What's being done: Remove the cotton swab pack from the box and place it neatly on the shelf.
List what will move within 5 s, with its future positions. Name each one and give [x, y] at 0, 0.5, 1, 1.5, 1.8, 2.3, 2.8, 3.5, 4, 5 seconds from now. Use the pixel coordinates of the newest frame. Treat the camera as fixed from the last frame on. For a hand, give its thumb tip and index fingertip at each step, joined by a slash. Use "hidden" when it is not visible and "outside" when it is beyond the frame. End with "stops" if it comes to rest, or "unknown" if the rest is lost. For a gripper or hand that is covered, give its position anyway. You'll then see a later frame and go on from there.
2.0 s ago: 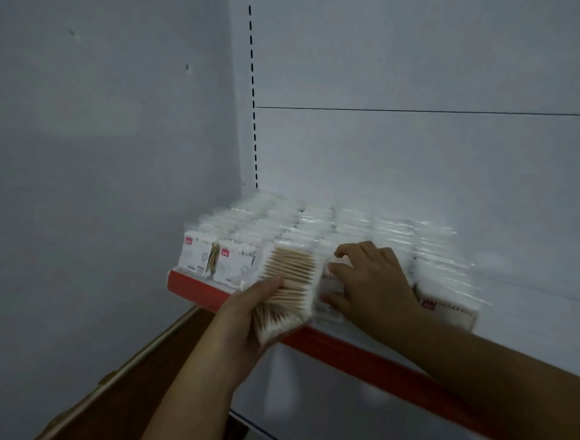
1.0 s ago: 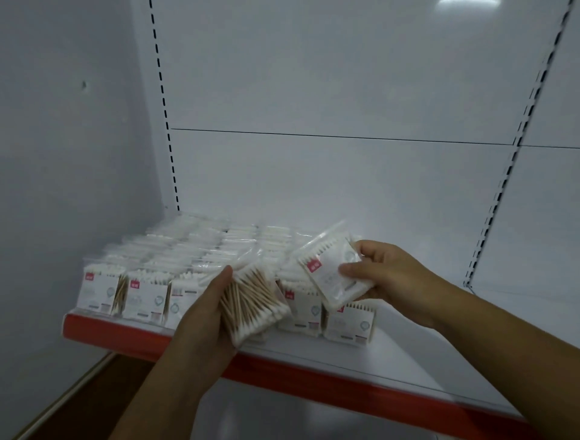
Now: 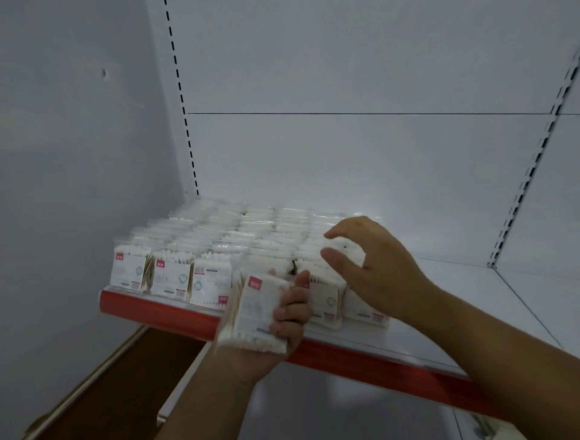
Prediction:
cotton swab pack with white label: [304, 277] [351, 269] [364, 299] [374, 316] hidden hidden hidden hidden hidden hidden
right hand: [317, 259]/[319, 244] [352, 257]/[362, 239] [366, 301]/[364, 269] [416, 284]/[411, 235] outside unknown

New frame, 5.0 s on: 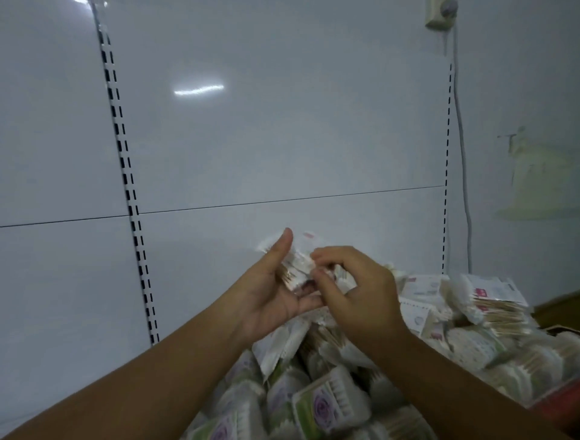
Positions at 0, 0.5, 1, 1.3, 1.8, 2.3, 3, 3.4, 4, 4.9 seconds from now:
cotton swab pack with white label: hidden [315, 278] outside hidden hidden hidden hidden hidden hidden hidden
cotton swab pack with white label: [301, 268] [196, 294] hidden hidden hidden hidden hidden hidden hidden hidden
cotton swab pack with white label: [274, 247] [152, 291] hidden hidden hidden hidden hidden hidden hidden hidden
left hand: [303, 236]/[327, 254] [190, 298]/[208, 285] unknown
right hand: [316, 266]/[312, 257] [319, 278]/[318, 267] outside unknown

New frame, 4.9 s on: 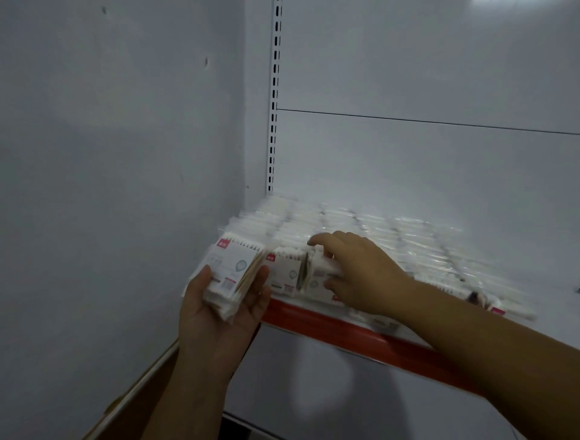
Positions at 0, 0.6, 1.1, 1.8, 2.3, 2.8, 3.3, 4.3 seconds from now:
cotton swab pack with white label: [233, 267] [240, 269] [246, 273] [428, 229] [503, 328] [515, 337] [502, 327] [509, 335]
cotton swab pack with white label: [226, 306] [235, 310] [242, 314] [377, 257] [461, 307] [471, 307] [456, 312] [450, 318]
cotton swab pack with white label: [324, 277] [344, 224] [326, 281] [334, 282] [341, 283] stops
left hand: [219, 269]/[247, 246] [224, 270]/[253, 249] [230, 273]/[258, 255] [352, 226]/[387, 228] [459, 303]/[440, 279] [472, 307]/[468, 280] [460, 337]/[475, 264] [457, 286]/[421, 239]
right hand: [322, 279]/[307, 242] [336, 240]/[351, 212] [319, 290]/[336, 260] [433, 227]/[431, 209] [495, 329]/[489, 302] [510, 342]/[507, 316] [473, 342]/[480, 275] [498, 338]/[485, 266]

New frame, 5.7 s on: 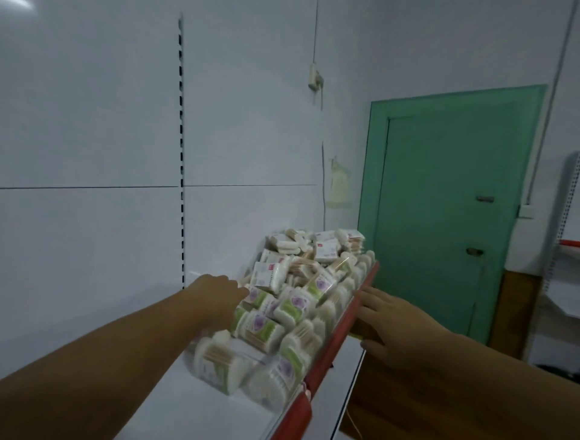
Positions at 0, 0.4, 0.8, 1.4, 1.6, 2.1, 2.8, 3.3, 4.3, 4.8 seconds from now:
cotton swab pack with white label: hidden hidden [306, 255] [191, 259] outside hidden hidden hidden hidden hidden
cotton swab pack with white label: [266, 276] [266, 276] [270, 278] [87, 355] hidden hidden hidden hidden hidden hidden
cotton swab pack with white label: hidden [287, 267] [275, 273] [70, 317] hidden hidden hidden hidden hidden hidden
left hand: [239, 312]/[248, 291] [277, 274]/[282, 238] [265, 277]/[279, 254] [111, 348]/[66, 337] unknown
right hand: [352, 339]/[337, 302] [316, 259]/[312, 249] [309, 251]/[305, 250] [198, 247]/[191, 242] outside unknown

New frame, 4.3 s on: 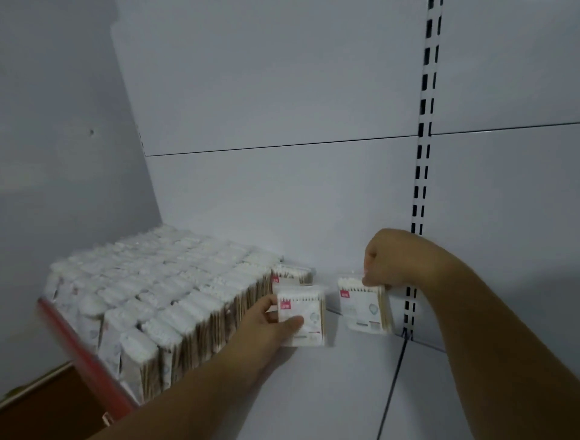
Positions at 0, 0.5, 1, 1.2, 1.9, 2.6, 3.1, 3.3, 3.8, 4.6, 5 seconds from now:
cotton swab pack with white label: [301, 318] [313, 293] [327, 292] stops
cotton swab pack with white label: [363, 306] [381, 300] [361, 310] [361, 308] [369, 314] [371, 307] stops
left hand: [299, 323]/[294, 306] [297, 296]/[303, 280] [311, 292]/[310, 280] [316, 293]/[312, 289] [316, 291]/[291, 264] [324, 297]/[323, 313] unknown
right hand: [367, 278]/[373, 277] [380, 274]/[389, 274] [368, 286]/[367, 281] [366, 277]/[352, 268] [354, 272]/[341, 268] [424, 339]/[418, 285] unknown

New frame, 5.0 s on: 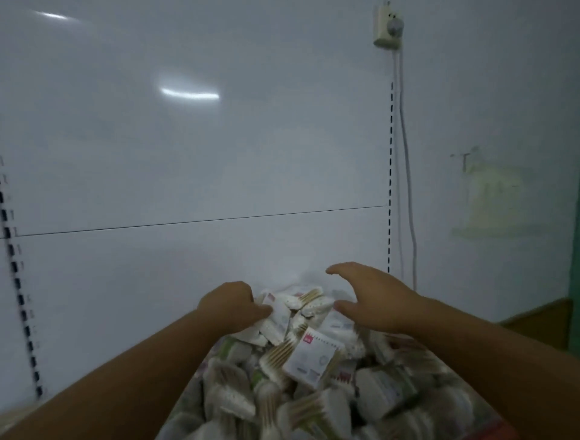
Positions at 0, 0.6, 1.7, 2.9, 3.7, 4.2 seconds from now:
cotton swab pack with white label: [263, 308] [217, 285] outside hidden hidden hidden
cotton swab pack with white label: [313, 357] [310, 360] [27, 358] hidden hidden hidden
left hand: [270, 303]/[249, 311] [209, 289]/[216, 293] outside unknown
right hand: [327, 299]/[321, 261] [329, 360]/[294, 343] [194, 312]/[194, 305] unknown

